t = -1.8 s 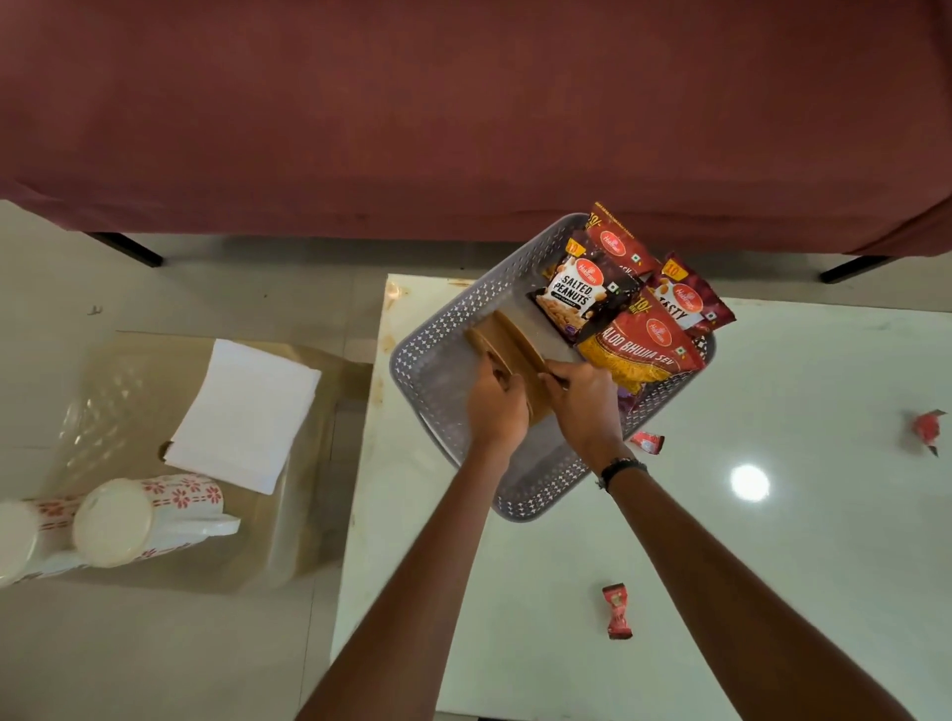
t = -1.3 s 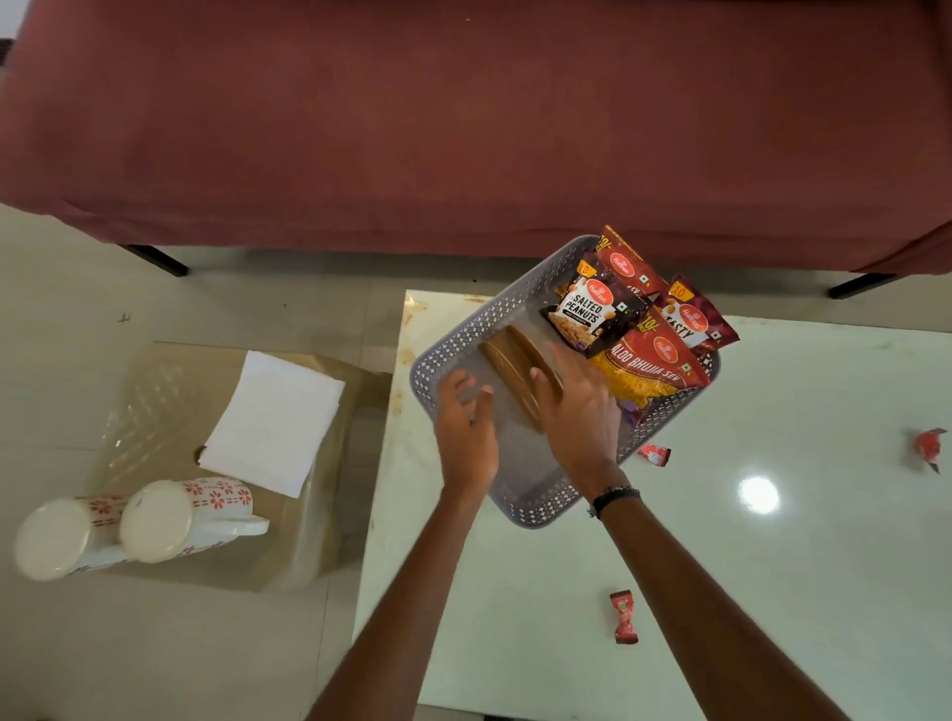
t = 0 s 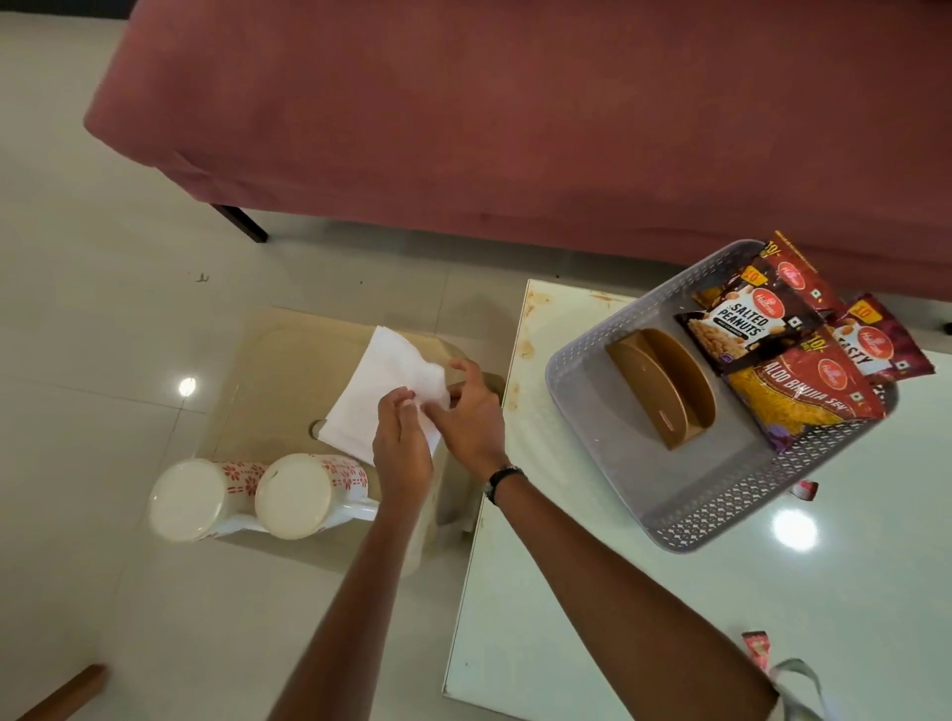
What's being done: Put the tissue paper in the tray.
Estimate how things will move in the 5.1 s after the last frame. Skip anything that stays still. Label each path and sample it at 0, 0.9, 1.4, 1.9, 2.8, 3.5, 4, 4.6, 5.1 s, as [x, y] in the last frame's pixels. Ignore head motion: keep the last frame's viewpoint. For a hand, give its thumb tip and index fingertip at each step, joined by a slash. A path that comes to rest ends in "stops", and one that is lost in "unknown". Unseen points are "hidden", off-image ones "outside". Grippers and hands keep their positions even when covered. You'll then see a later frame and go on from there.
white tissue paper stack: [382, 398] [699, 393] [742, 393] [742, 449] [720, 418] [727, 434] [755, 465] [757, 467] [727, 384]
left hand: [406, 403]/[409, 388] [602, 364]/[641, 362] [720, 443]/[712, 384] [720, 463]/[710, 406] [697, 450]/[704, 417] [695, 444]/[690, 408] [716, 474]/[702, 428] [720, 466]/[728, 402] [706, 409]/[692, 399]
right hand: [426, 398]/[446, 369] [725, 352]/[719, 323] [732, 415]/[761, 329] [759, 400]/[745, 384] [698, 464]/[692, 442] [764, 422]/[723, 407] [767, 478]/[750, 429] [776, 444]/[756, 445] [728, 411]/[739, 383]

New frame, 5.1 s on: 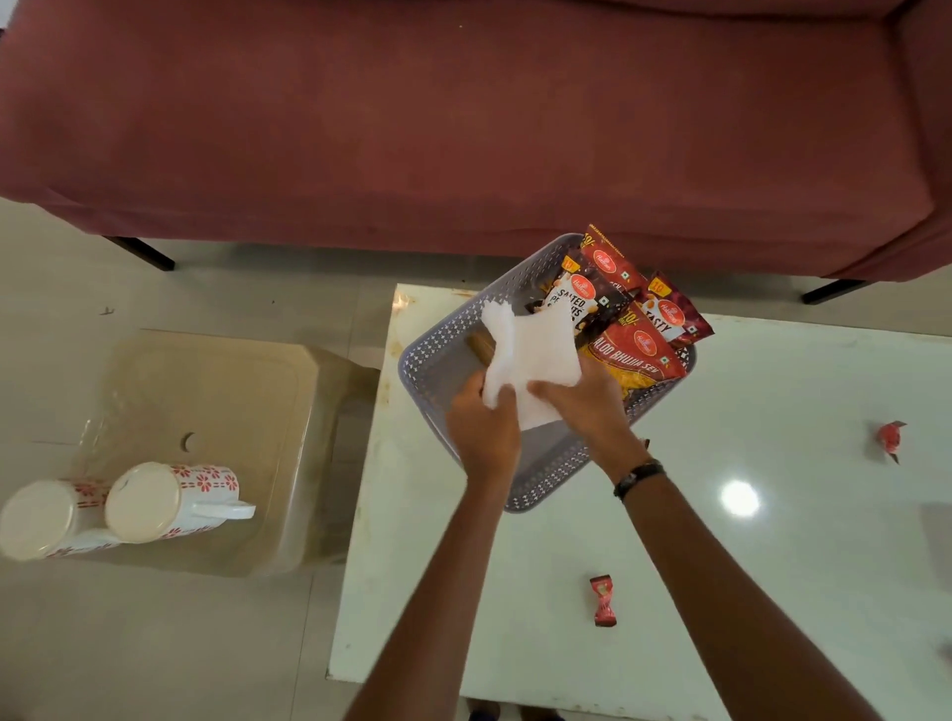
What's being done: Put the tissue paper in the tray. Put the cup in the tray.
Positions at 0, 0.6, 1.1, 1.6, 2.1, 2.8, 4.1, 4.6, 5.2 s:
white tissue paper stack: [530, 358] [505, 335] [506, 349] [510, 354] [517, 352] stops
brown napkin holder: [482, 349] [482, 349] [482, 349] [502, 370] [504, 362] stops
white mug with red flowers: [54, 519] [54, 519] [54, 519] [54, 519] [54, 519] [54, 519] [355, 425] [450, 372] [447, 363]
white mug with red flowers: [170, 500] [170, 500] [170, 500] [170, 500] [170, 500] [163, 503] [469, 434] [525, 426] [509, 423]
left hand: [507, 380]/[502, 374] [507, 347]/[496, 361] [514, 364]/[507, 375] [504, 385]/[502, 394] [446, 436]/[451, 411] [99, 577]/[97, 563] [380, 477]/[398, 474] [473, 411]/[480, 410] [468, 401]/[462, 387]
right hand: [534, 382]/[549, 357] [525, 341]/[530, 327] [528, 374]/[533, 383] [532, 368]/[542, 371] [491, 417]/[493, 420] [214, 529]/[219, 510] [496, 481]/[497, 488] [555, 458]/[556, 452] [539, 449]/[540, 436]

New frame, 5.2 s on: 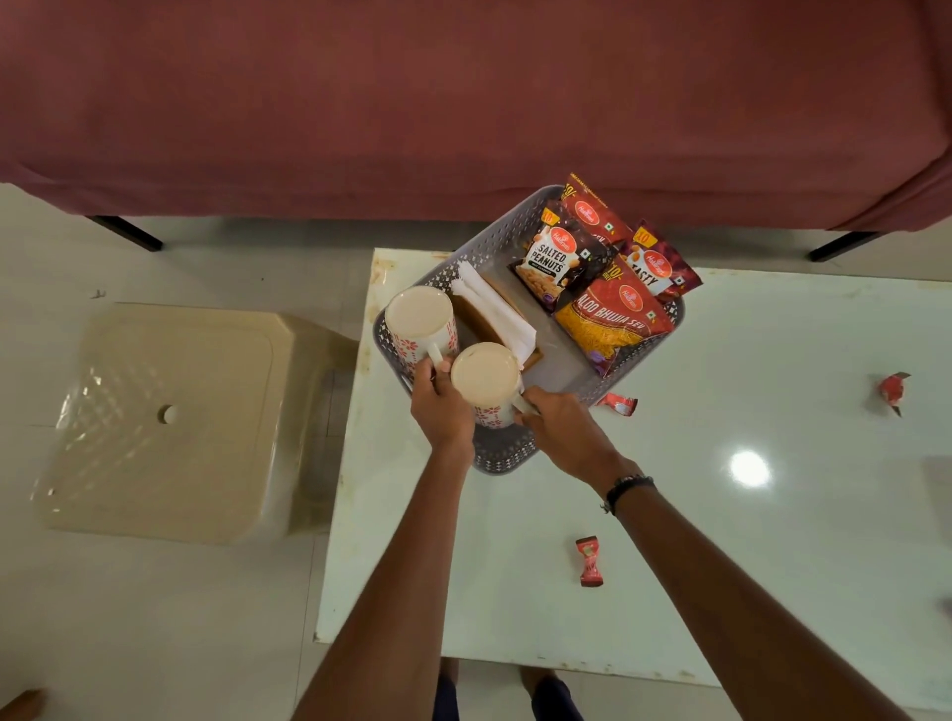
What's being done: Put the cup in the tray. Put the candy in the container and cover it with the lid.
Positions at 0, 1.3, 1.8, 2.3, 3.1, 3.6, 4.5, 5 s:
white tissue paper stack: [495, 311] [495, 311] [495, 311] [495, 311] [692, 393] [804, 476] [752, 446] [751, 439]
brown napkin holder: [485, 324] [485, 324] [485, 324] [485, 324] [668, 404] [772, 481] [735, 456] [736, 445]
white mug with red flowers: [421, 324] [431, 336] [431, 336] [431, 336] [611, 378] [732, 455] [685, 419] [684, 411]
white mug with red flowers: [488, 384] [488, 387] [488, 387] [488, 387] [639, 470] [751, 542] [698, 506] [708, 498]
gray perforated plastic tray: [527, 327] [527, 327] [529, 326] [529, 326] [724, 429] [836, 512] [776, 482] [775, 476]
left hand: [443, 362]/[438, 349] [423, 396]/[426, 378] [422, 411]/[395, 400] [421, 398]/[430, 410] [561, 451]/[569, 465] [696, 517]/[685, 518] [637, 473]/[627, 469] [632, 472]/[626, 460]
right hand: [518, 410]/[520, 397] [639, 295]/[626, 314] [655, 213]/[642, 229] [625, 241]/[628, 239] [915, 402]/[894, 407] outside [938, 494]/[916, 495] [938, 490]/[917, 486]

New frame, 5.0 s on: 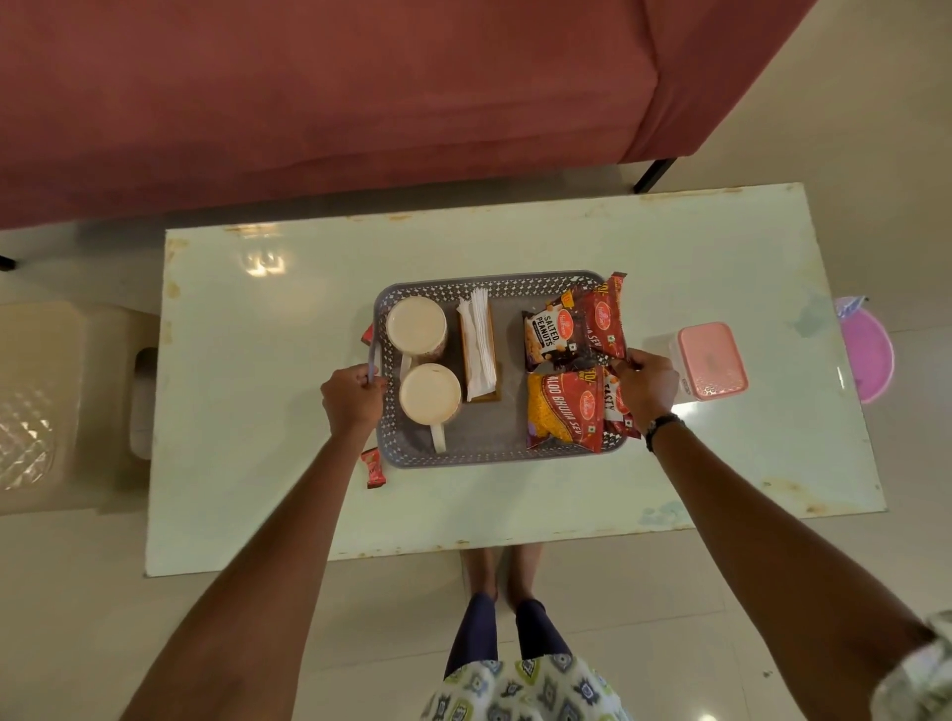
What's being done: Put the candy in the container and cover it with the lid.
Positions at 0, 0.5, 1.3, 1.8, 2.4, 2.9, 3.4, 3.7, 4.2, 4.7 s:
pink container lid: [711, 360] [711, 360] [715, 352] [736, 359] [755, 380] [757, 382] [761, 360] stops
red wrapped candy: [680, 462] [680, 462] [680, 462] [680, 462] [680, 462] [680, 462] [680, 462] [680, 462] [694, 435] [671, 347]
left hand: [377, 383]/[378, 376] [442, 366]/[441, 343] [708, 368]/[675, 362] [733, 337]/[713, 352] [725, 348]/[705, 360] [684, 363]/[674, 358] [675, 398]/[662, 388] [661, 438]/[654, 419] [688, 428]/[683, 405] [627, 323]/[622, 298]
right hand: [618, 358]/[612, 359] [647, 347]/[649, 354] [697, 377]/[739, 330] [757, 357]/[728, 350] [773, 392]/[753, 373] [775, 392]/[765, 376] [785, 403]/[806, 376] [685, 461]/[693, 437] [696, 435]/[690, 426] [624, 290]/[640, 283]

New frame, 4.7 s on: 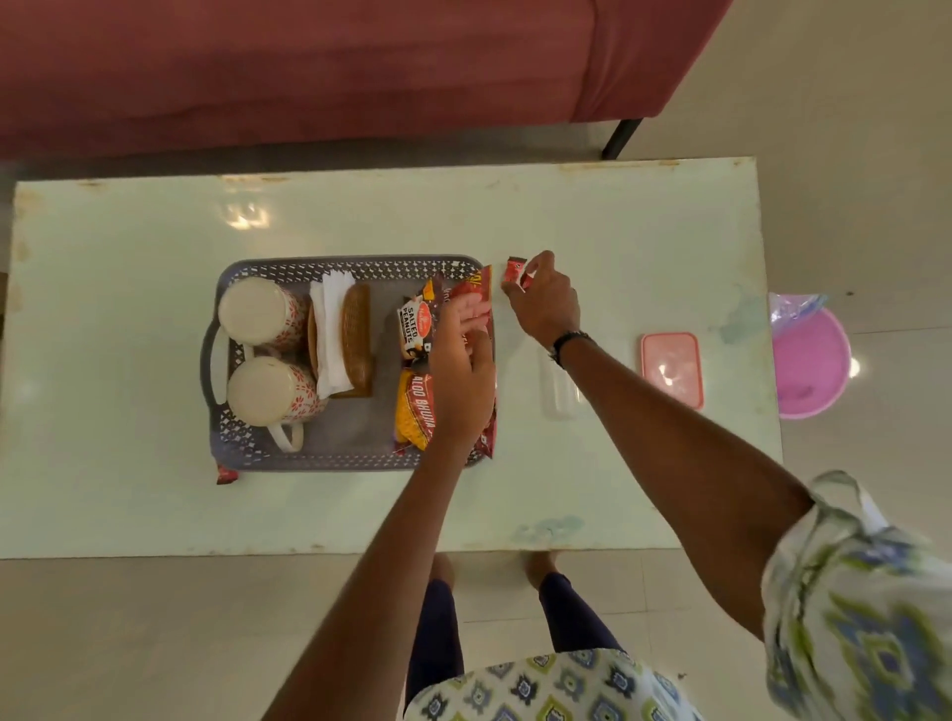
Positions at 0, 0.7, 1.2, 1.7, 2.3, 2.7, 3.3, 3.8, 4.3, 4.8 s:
red wrapped candy: hidden hidden [211, 314] [211, 314] [205, 316] [131, 269] [394, 288] hidden hidden hidden
red wrapped candy: [226, 474] [226, 474] [226, 449] [227, 435] [182, 373] [171, 364] [397, 314] [502, 342] [590, 366] [593, 356]
red wrapped candy: [515, 274] [470, 219] hidden hidden hidden hidden hidden hidden hidden hidden
red wrapped candy: [539, 355] [487, 180] [230, 281] [159, 267] [187, 295] hidden hidden hidden hidden hidden
left hand: [476, 325]/[476, 295] [380, 316]/[381, 284] [194, 455]/[185, 436] [206, 444]/[206, 431] [150, 381]/[158, 364] [145, 370]/[146, 354] [383, 311]/[395, 295] [609, 372]/[617, 371] [580, 390]/[590, 364] [582, 398]/[591, 380]
right hand: [509, 280]/[533, 272] [468, 190]/[462, 210] [209, 280]/[206, 292] [143, 272]/[146, 278] [198, 285]/[199, 281] [139, 278]/[165, 272] [381, 291]/[384, 304] [605, 396]/[605, 422] [606, 407]/[603, 429] [604, 387]/[605, 387]

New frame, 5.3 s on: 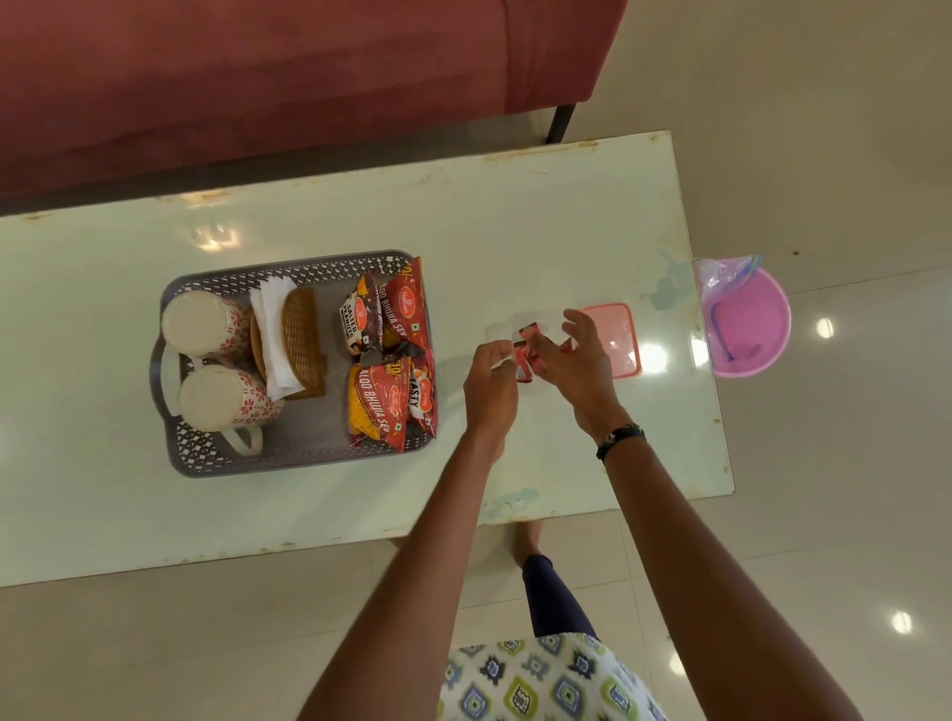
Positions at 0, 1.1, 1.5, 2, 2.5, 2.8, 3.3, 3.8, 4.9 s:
gray perforated plastic tray: [293, 364] [293, 364] [293, 364] [293, 364] [293, 364] [293, 364] [293, 364] [293, 364] [322, 358]
clear plastic container: [524, 351] [527, 350] [531, 350] [533, 351] [532, 353] [532, 353] [532, 355] [523, 350] [473, 340]
pink container lid: [608, 340] [576, 345] [565, 350] [537, 345] [535, 348] [535, 348] [535, 350] [524, 348] [465, 339]
left hand: [511, 364]/[514, 345] [519, 359]/[515, 341] [519, 359]/[517, 342] [511, 359]/[516, 343] [517, 353]/[503, 326] [517, 355]/[500, 325] [506, 362]/[504, 334] [491, 364]/[499, 356] [260, 463]/[256, 456]
right hand: [530, 327]/[563, 311] [589, 367]/[589, 328] [546, 358]/[562, 332] [514, 368]/[535, 325] [510, 370]/[545, 325] [511, 372]/[550, 320] [532, 360]/[558, 319] [542, 356]/[548, 347] [467, 376]/[480, 338]

